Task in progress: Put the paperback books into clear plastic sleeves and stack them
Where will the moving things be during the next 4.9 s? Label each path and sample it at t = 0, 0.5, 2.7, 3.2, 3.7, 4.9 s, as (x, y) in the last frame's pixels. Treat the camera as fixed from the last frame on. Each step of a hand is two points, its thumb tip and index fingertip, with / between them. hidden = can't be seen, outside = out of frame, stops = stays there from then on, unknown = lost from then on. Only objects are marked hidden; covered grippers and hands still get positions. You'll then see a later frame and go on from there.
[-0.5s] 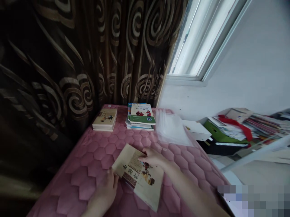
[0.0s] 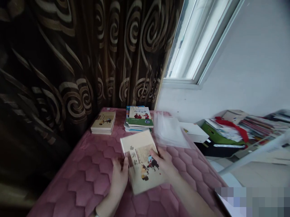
beige illustrated paperback book: (142, 162) (147, 151) (142, 159) (139, 149) (142, 167) (140, 165)
clear plastic book sleeve: (142, 163) (147, 149) (141, 159) (145, 149) (145, 166) (141, 158)
left hand: (126, 158)/(123, 159) (130, 147)/(131, 145) (131, 157)/(128, 147) (121, 134)/(131, 140) (129, 155)/(126, 146) (121, 146)/(126, 151)

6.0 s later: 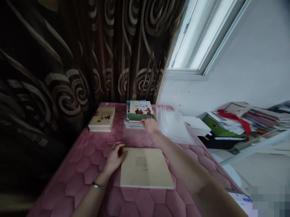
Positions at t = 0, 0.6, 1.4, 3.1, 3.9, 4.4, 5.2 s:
right hand: (143, 122)/(141, 122) (155, 186)/(147, 167) (157, 187)/(151, 174) (133, 153)/(130, 147) (131, 159)/(127, 153) (130, 161)/(127, 156) (136, 156)/(128, 150)

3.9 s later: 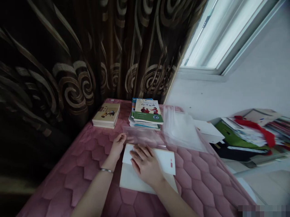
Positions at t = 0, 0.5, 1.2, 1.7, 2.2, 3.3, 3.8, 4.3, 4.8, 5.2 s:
beige illustrated paperback book: (148, 171) (148, 171) (148, 169) (148, 166) stops
clear plastic book sleeve: (144, 137) (144, 139) (144, 136) (144, 133) (144, 133) stops
left hand: (128, 134)/(128, 135) (127, 134)/(125, 132) (134, 145)/(129, 130) (134, 141)/(127, 129) (133, 142)/(126, 129) (134, 142)/(127, 133) stops
right hand: (132, 159)/(129, 152) (132, 161)/(129, 155) (138, 156)/(130, 149) (157, 146)/(163, 133) (158, 144)/(163, 134) (166, 142)/(169, 149) (164, 146)/(168, 148) unknown

